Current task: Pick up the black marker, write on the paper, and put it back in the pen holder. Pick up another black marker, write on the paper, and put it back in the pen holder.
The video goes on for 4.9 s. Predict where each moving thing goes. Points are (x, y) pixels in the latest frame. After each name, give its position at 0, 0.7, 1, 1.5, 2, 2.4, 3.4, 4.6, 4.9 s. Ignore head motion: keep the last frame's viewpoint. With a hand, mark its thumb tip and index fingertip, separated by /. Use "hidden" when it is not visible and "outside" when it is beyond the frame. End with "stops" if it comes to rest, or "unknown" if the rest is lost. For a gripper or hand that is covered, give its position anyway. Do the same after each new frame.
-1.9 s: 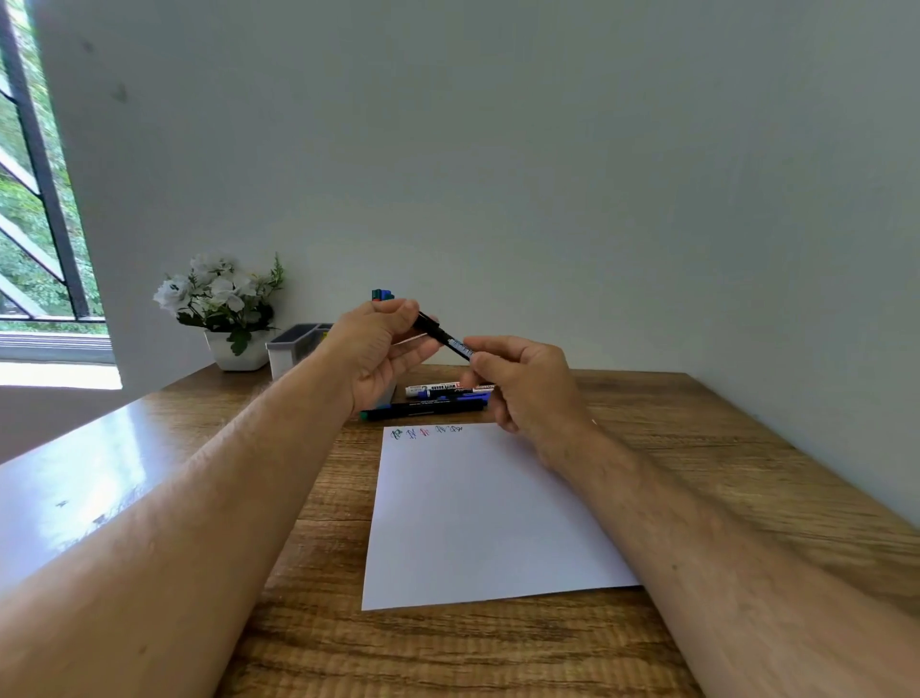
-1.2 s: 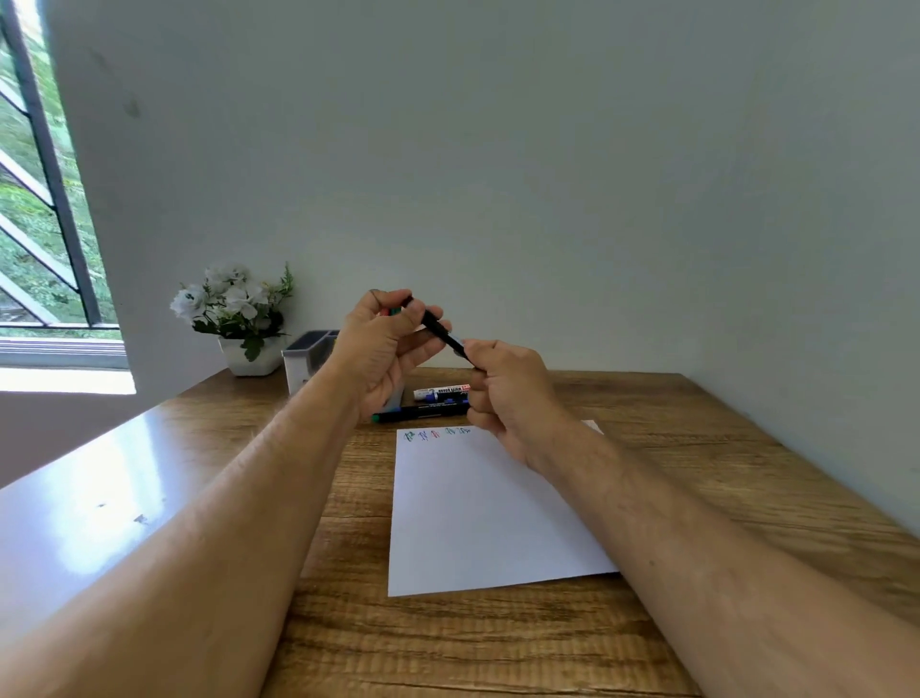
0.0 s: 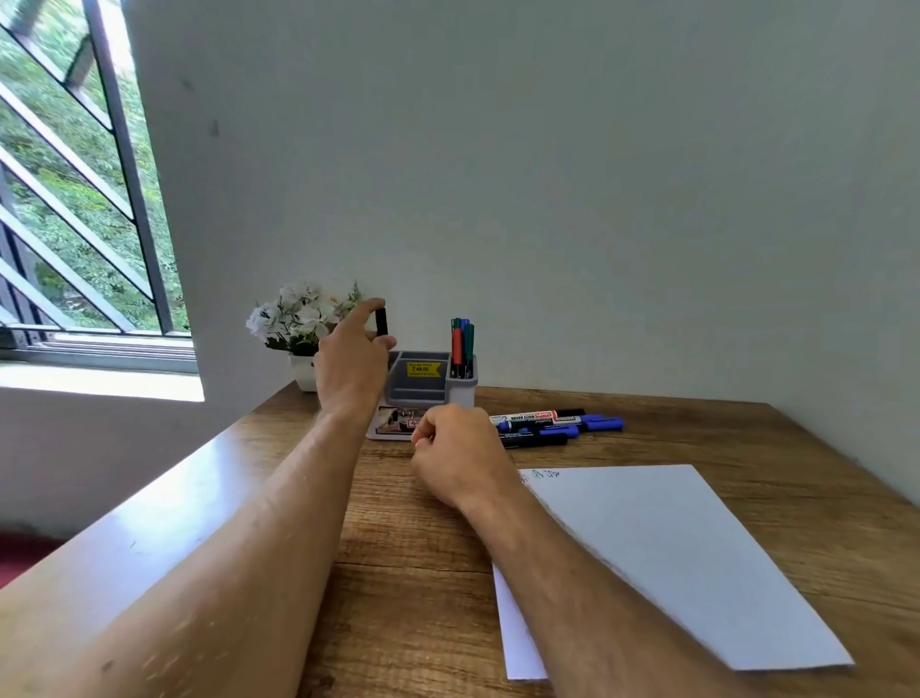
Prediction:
black marker: (382, 328) (399, 342) stops
black marker: (526, 440) (526, 440) (526, 440) (526, 440) (560, 467) (575, 467) (619, 424) (613, 430) (614, 432)
black marker cap: hidden hidden hidden hidden hidden hidden (586, 373) (549, 370) (542, 367)
left hand: (383, 332)/(375, 292) (381, 333)/(352, 305) (421, 343)/(428, 310) (508, 412)/(510, 410) (513, 437)/(519, 428) (534, 435)/(521, 427) (566, 402)/(555, 394) (545, 354)/(545, 348) (532, 345)/(532, 339)
right hand: (416, 445)/(407, 441) (447, 409)/(436, 408) (488, 377)/(476, 375) (577, 430)/(560, 434) (596, 432)/(575, 438) (588, 431)/(572, 433) (561, 386)/(540, 398) (562, 369)/(549, 412) (566, 385)/(568, 432)

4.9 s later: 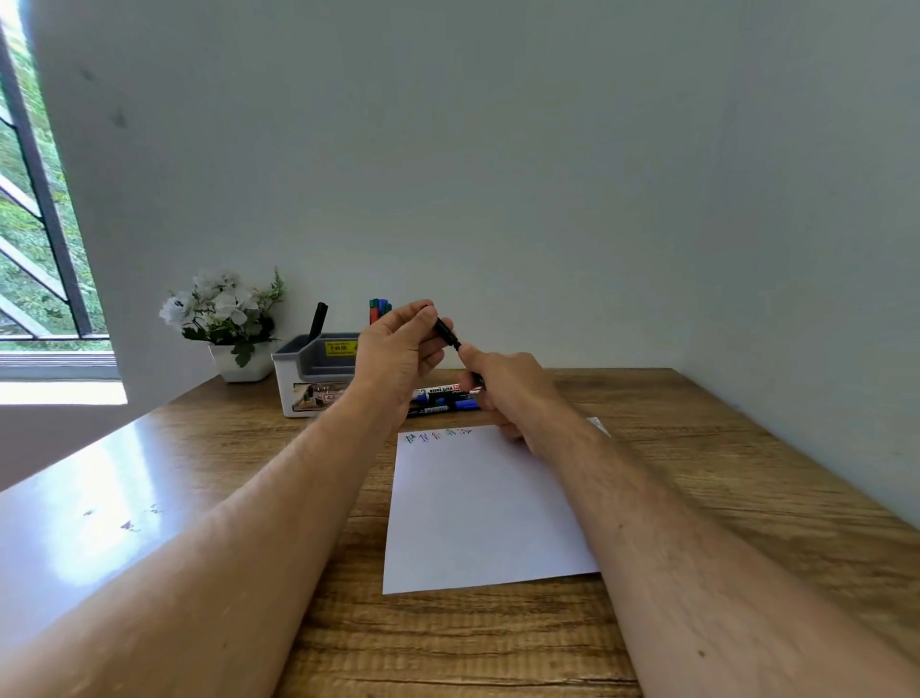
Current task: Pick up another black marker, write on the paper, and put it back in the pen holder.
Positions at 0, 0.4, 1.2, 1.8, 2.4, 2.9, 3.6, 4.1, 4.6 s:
black marker: (464, 357) (502, 369) (524, 363) (521, 392) (520, 395) (521, 394) (524, 392) (532, 364) (523, 362)
black marker cap: (443, 331) (445, 356) (444, 405) (442, 415) (442, 415) (441, 415) (441, 414) (429, 350) (434, 357)
left hand: (431, 310)/(433, 305) (430, 335)/(448, 331) (460, 449)/(461, 432) (455, 455)/(462, 441) (458, 454)/(465, 440) (458, 453)/(465, 440) (458, 454)/(466, 442) (439, 347)/(460, 362) (436, 331)/(447, 332)
right hand: (462, 345)/(464, 387) (503, 369)/(480, 392) (500, 391)/(492, 383) (492, 399)/(490, 419) (492, 403)/(499, 422) (494, 403)/(501, 424) (496, 397)/(505, 417) (497, 364)/(498, 370) (509, 351)/(519, 361)

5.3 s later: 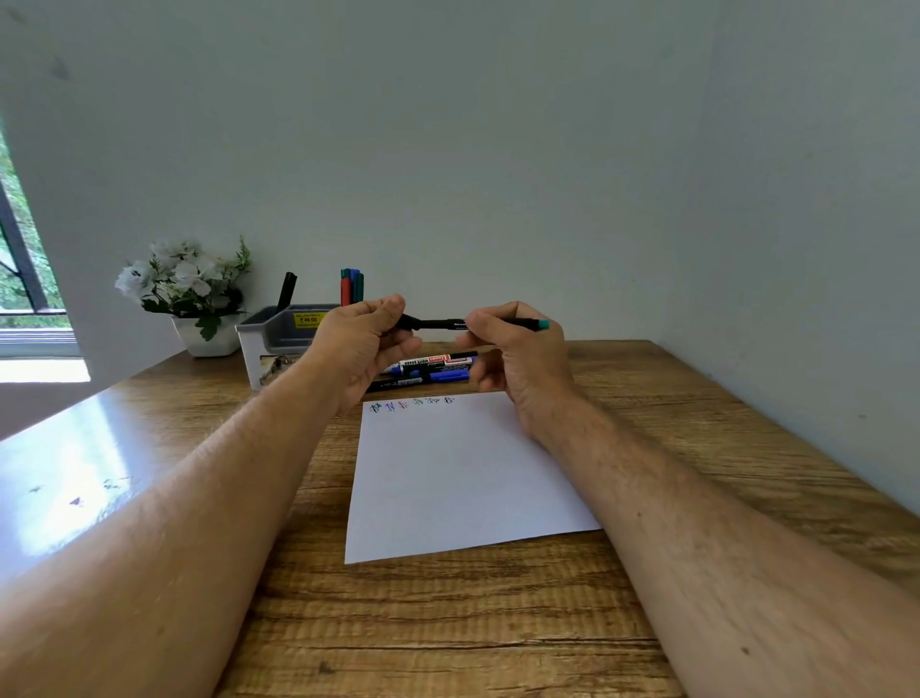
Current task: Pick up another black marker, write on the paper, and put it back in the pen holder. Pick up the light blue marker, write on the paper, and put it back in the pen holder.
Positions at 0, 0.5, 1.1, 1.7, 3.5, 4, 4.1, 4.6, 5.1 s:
black marker: (469, 324) (435, 335) (427, 321) (421, 371) (260, 282) (269, 284) (274, 284) (284, 289) (284, 289)
blue-capped marker: (415, 380) (415, 380) (415, 380) (415, 380) (415, 380) (415, 380) (415, 380) (415, 380) (404, 358)
black marker cap: (404, 321) (403, 315) (402, 300) hidden hidden hidden hidden hidden hidden
left hand: (401, 300)/(405, 309) (386, 294)/(391, 298) (384, 282)/(386, 277) (401, 298)/(407, 292) unknown
right hand: (467, 317)/(470, 319) (447, 339)/(437, 333) (438, 324)/(425, 329) (420, 334)/(416, 358) (255, 290)/(255, 251) (266, 290)/(267, 242) (275, 292)/(271, 244) (424, 304)/(414, 285) (474, 374)/(468, 368)

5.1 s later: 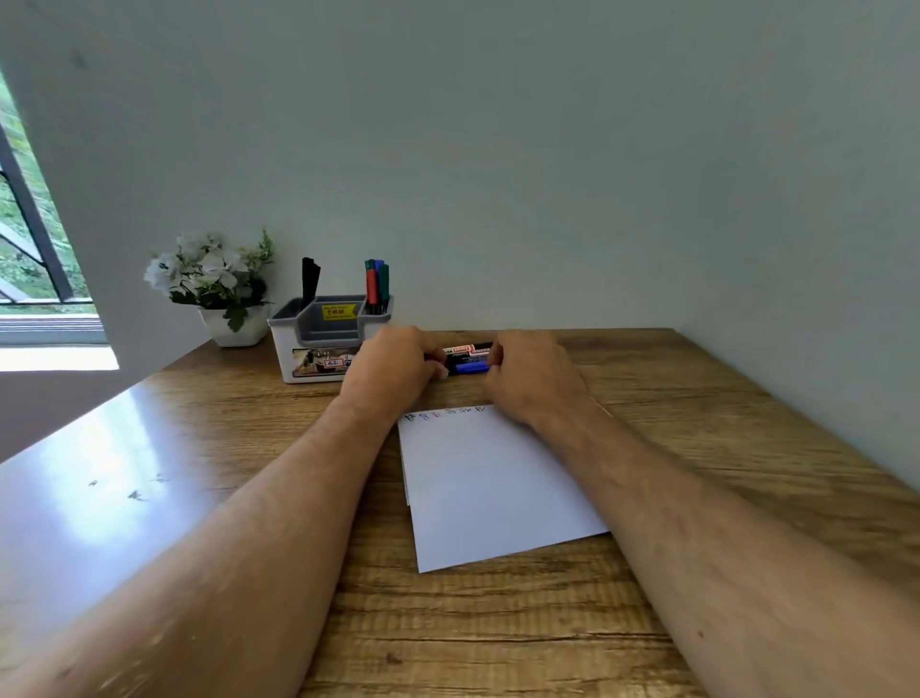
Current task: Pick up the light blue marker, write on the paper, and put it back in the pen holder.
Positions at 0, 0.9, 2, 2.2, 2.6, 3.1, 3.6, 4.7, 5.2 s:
blue-capped marker: (454, 370) (461, 344) (506, 342) (492, 340) (490, 340) (511, 379) (509, 369) (513, 355) (516, 354)
white sheet of paper: (503, 479) (503, 479) (503, 479) (503, 479) (503, 479) (486, 466) (478, 441) stops
blue marker cap: (471, 367) (470, 311) (475, 277) (457, 284) (448, 289) (410, 323) (428, 369) (433, 377) (432, 377)
left hand: (443, 364)/(445, 354) (463, 322)/(447, 335) (457, 279)/(474, 297) (452, 279)/(475, 283) (442, 283)/(459, 280) (426, 308)/(428, 307) (449, 423)/(449, 394) (458, 420)/(456, 394) (459, 421)/(456, 395)
right hand: (499, 366)/(491, 360) (508, 355)/(497, 361) (483, 303)/(468, 315) (467, 307)/(464, 338) (463, 296)/(466, 350) (460, 418)/(484, 389) (486, 358)/(484, 322) (483, 356)/(480, 371) (486, 352)/(483, 363)

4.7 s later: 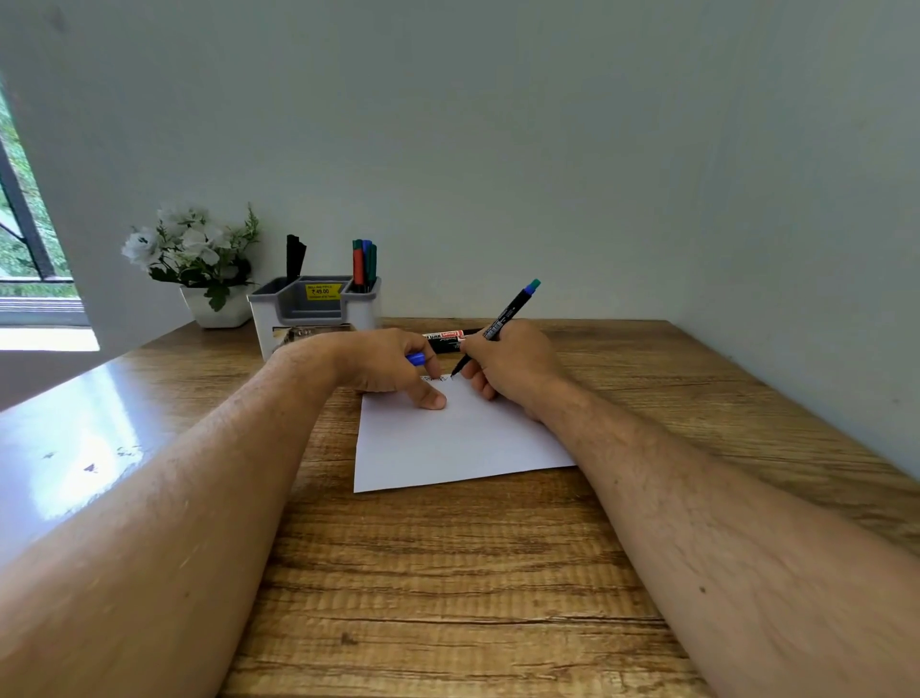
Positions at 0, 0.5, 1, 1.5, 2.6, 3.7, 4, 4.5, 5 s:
blue-capped marker: (496, 327) (499, 326) (510, 315) (516, 302) (483, 288) (439, 302) (437, 304) (448, 288) (452, 291)
blue marker cap: (417, 358) (417, 359) (418, 342) (405, 305) (422, 286) (393, 285) (392, 291) (402, 271) (420, 274)
left hand: (442, 403)/(441, 377) (442, 405)/(441, 378) (435, 368)/(426, 353) (423, 284)/(419, 301) (421, 266)/(411, 270) (385, 251)/(387, 256) (372, 251)/(390, 250) (383, 238)/(392, 252) (412, 270)/(416, 253)
right hand: (470, 339)/(467, 354) (473, 334)/(470, 346) (484, 324)/(479, 345) (489, 297)/(471, 303) (486, 278)/(477, 283) (451, 305)/(438, 288) (442, 302)/(434, 295) (450, 283)/(442, 276) (464, 284)/(456, 285)

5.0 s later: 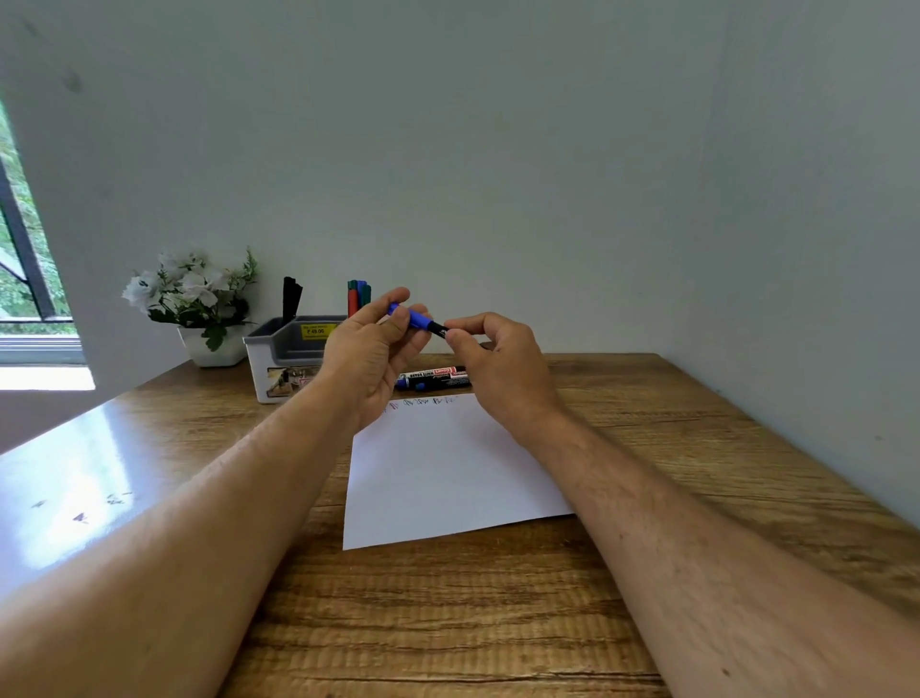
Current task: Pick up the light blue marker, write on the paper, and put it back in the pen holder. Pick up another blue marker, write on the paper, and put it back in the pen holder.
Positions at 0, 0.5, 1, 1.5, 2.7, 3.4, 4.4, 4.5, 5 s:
blue-capped marker: (443, 332) (429, 342) (286, 270) (247, 248) (285, 303) stops
blue-capped marker: (446, 383) (446, 383) (446, 383) (446, 383) (446, 383) (446, 383) (462, 386) (463, 382) (463, 333)
left hand: (403, 312)/(407, 296) (434, 331)/(395, 299) (291, 258)/(243, 195) (243, 251)/(220, 191) (353, 309)/(369, 278) (428, 365)/(429, 369) (437, 378)/(430, 382) (434, 376)/(432, 377) (435, 334)/(440, 337)
right hand: (454, 326)/(446, 326) (437, 337)/(430, 339) (364, 359)/(360, 366) (343, 405)/(337, 408) (401, 348)/(392, 356) (477, 364)/(463, 371) (488, 360)/(475, 365) (493, 361)/(482, 363) (491, 323)/(496, 336)

